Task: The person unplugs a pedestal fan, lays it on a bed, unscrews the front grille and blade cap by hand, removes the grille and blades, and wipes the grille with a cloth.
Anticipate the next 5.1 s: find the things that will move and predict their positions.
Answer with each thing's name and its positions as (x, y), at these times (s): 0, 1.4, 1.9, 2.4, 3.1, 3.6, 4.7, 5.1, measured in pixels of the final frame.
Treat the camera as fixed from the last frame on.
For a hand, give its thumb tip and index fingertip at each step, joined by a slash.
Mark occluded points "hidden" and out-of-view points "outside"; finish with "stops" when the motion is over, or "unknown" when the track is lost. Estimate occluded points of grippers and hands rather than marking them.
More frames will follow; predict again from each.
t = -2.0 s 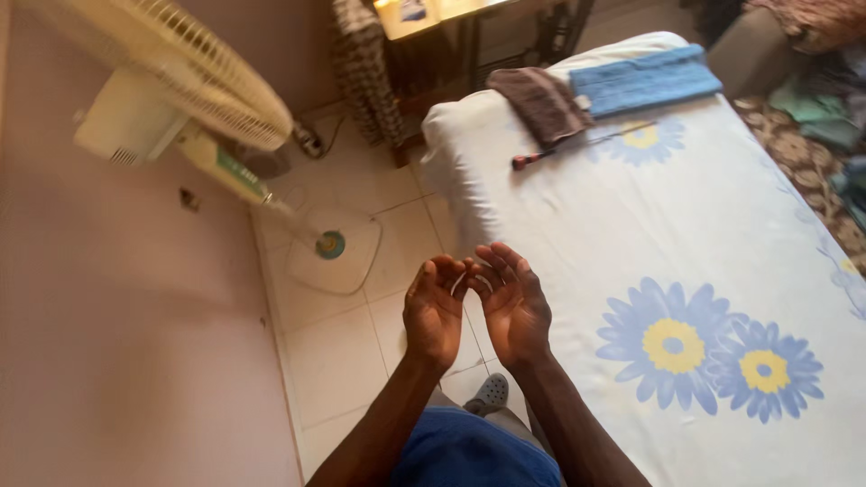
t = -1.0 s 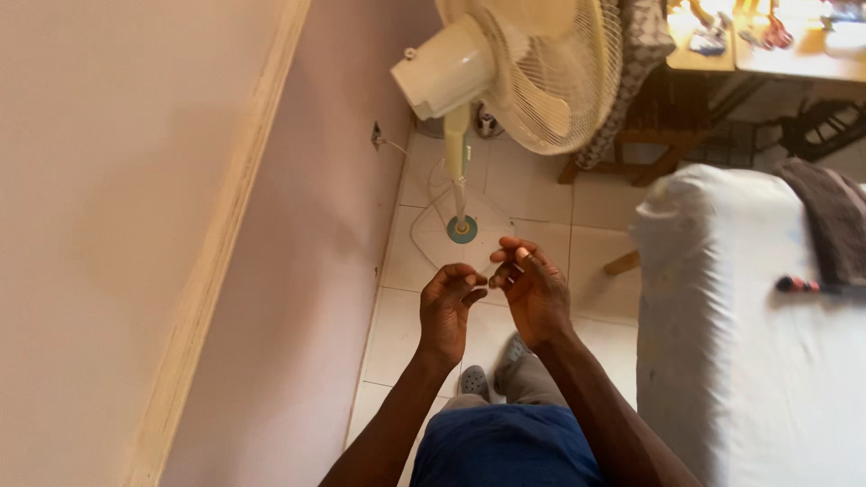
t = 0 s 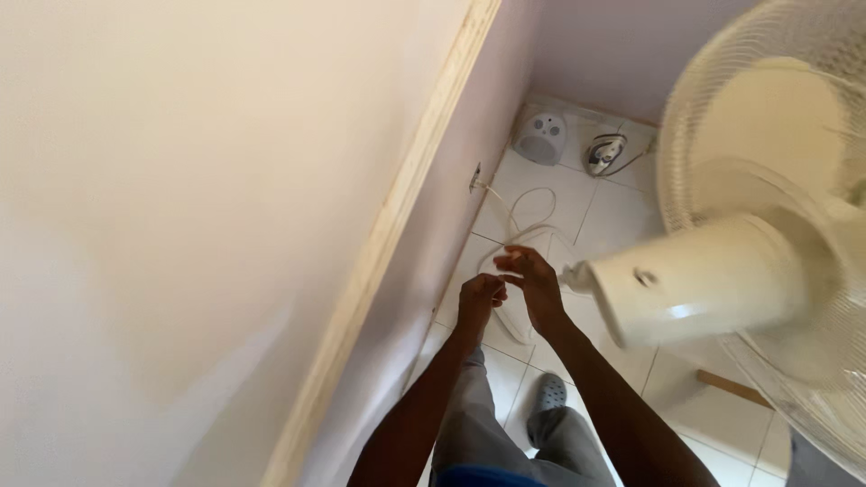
cream pedestal fan: (778, 243) (778, 243) (778, 243) (778, 243) (841, 280) (829, 294) outside outside
white fan stand with square base: (530, 284) (530, 284) (530, 284) (530, 284) (584, 361) hidden hidden hidden
white power cord with plug: (482, 184) (475, 204) (477, 270) (514, 349) (547, 317) hidden hidden hidden
left hand: (500, 279)/(504, 284) (490, 196)/(491, 198) (488, 261)/(492, 264) (519, 365)/(526, 375) (579, 320)/(578, 315) (608, 336)/(604, 313) (597, 372)/(604, 350) (618, 485)/(638, 467)
right hand: (520, 255)/(508, 251) (503, 254)/(502, 251) (510, 292)/(516, 284) (538, 355)/(531, 345) (580, 348)/(573, 340) (619, 301)/(607, 289) (683, 354)/(664, 319) outside/(701, 456)

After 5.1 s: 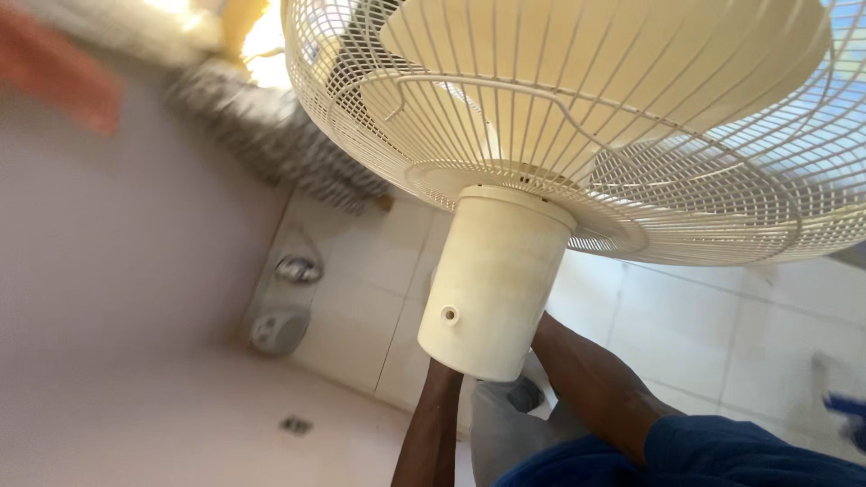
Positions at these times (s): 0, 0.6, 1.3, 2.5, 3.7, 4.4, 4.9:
cream pedestal fan: (555, 142) outside outside outside outside outside outside
white fan stand with square base: hidden hidden hidden (798, 386) hidden (791, 391) (780, 340)
left hand: (497, 313)/(482, 292) (727, 361)/(722, 326) outside outside outside outside outside
right hand: (493, 246)/(466, 242) (810, 294)/(755, 260) outside outside outside outside outside

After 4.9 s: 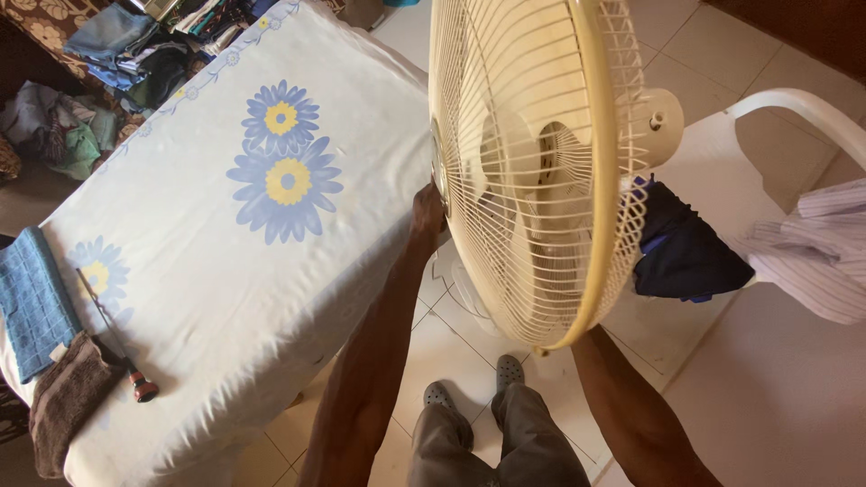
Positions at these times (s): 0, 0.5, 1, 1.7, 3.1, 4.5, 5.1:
cream pedestal fan: (541, 169) (547, 151) (490, 170) (490, 170) (551, 208) (350, 225) (305, 228)
white fan stand with square base: (467, 287) (479, 294) (484, 274) (484, 274) (477, 319) (519, 286) (518, 295)
white power cord with plug: (440, 271) (445, 258) (392, 269) (439, 338) stops
left hand: (438, 156)/(456, 190) (439, 238)/(441, 231) (328, 231)/(331, 223) (389, 332)/(398, 318) (462, 375)/(455, 377) (555, 229)/(522, 215) (661, 283)/(635, 279)
right hand: (523, 242)/(541, 217) (522, 266)/(552, 230) (378, 323)/(387, 329) (380, 305)/(396, 288) (491, 352)/(496, 352) (538, 251)/(538, 243) (795, 321)/(786, 325)

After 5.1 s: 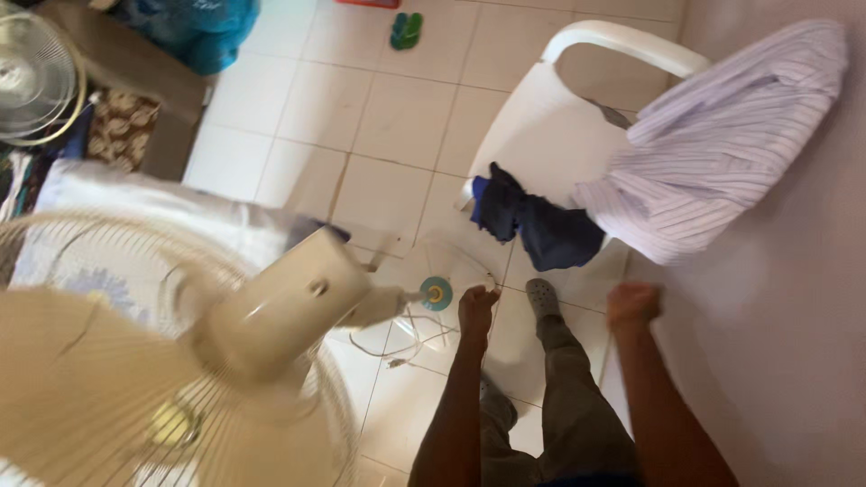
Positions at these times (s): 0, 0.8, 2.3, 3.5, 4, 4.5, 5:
cream pedestal fan: (183, 358) (183, 358) (210, 372) (216, 374) (193, 387) (194, 391) (210, 388)
white plastic chair draped with clothes: (609, 149) (646, 136) (579, 224) stops
left hand: (501, 280)/(487, 279) (603, 208)/(570, 217) (384, 287)/(356, 286) (380, 338)/(356, 333) (378, 371)/(348, 363) (343, 347)/(327, 351) (310, 340)/(284, 345)
right hand: (632, 258)/(634, 259) (759, 181)/(786, 163) (391, 294)/(383, 283) (394, 325)/(396, 343) (383, 359)/(387, 371) (367, 342)/(365, 359) (307, 383)/(304, 338)

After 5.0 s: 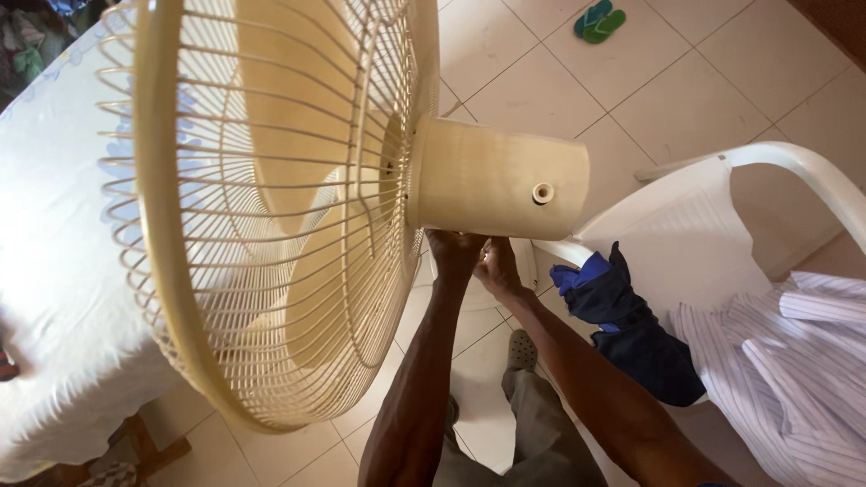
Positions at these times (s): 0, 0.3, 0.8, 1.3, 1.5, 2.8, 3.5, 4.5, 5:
cream pedestal fan: (311, 189) (305, 196) (213, 173) (94, 265) outside outside outside outside outside
left hand: (495, 211)/(464, 199) (476, 215)/(457, 217) (463, 236)/(429, 218) (284, 370)/(246, 329) (223, 380)/(187, 354) (17, 219)/(14, 209) outside outside outside/(0, 206)
right hand: (450, 245)/(473, 206) (435, 251)/(448, 226) (419, 274)/(445, 230) (428, 317)/(372, 249) outside/(168, 324) outside outside (49, 117)/(40, 121) (1, 122)/(3, 123)

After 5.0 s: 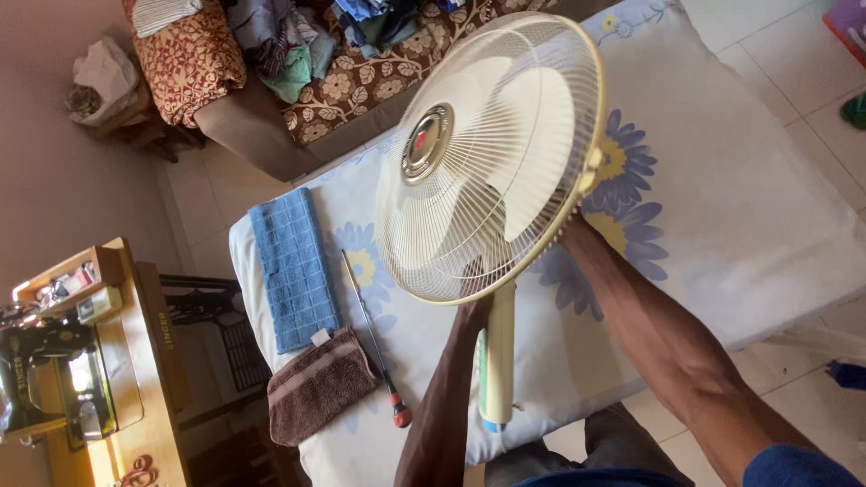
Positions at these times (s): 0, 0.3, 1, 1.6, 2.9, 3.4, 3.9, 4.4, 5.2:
cream pedestal fan: (490, 162) (477, 173) (489, 206) (488, 204) (552, 164) (568, 169) stops
long screwdriver with red and black handle: (379, 352) (379, 352) (379, 352) (379, 352) (379, 352) (379, 352) (379, 352) (379, 352) (493, 347)
left hand: (506, 258)/(510, 258) (533, 251)/(533, 249) (590, 240)/(577, 230) (450, 340)/(468, 289) (457, 242)/(452, 227) (456, 267)/(452, 237) (447, 302)/(467, 272) (451, 374)/(442, 373) (500, 422)/(498, 412)
right hand: (534, 174)/(518, 171) (527, 173)/(518, 169) (621, 322)/(614, 264) (594, 307)/(592, 254) (591, 300)/(576, 274) (727, 203)/(664, 188) (731, 218)/(670, 206) (555, 378)/(557, 383) (520, 434)/(515, 429)

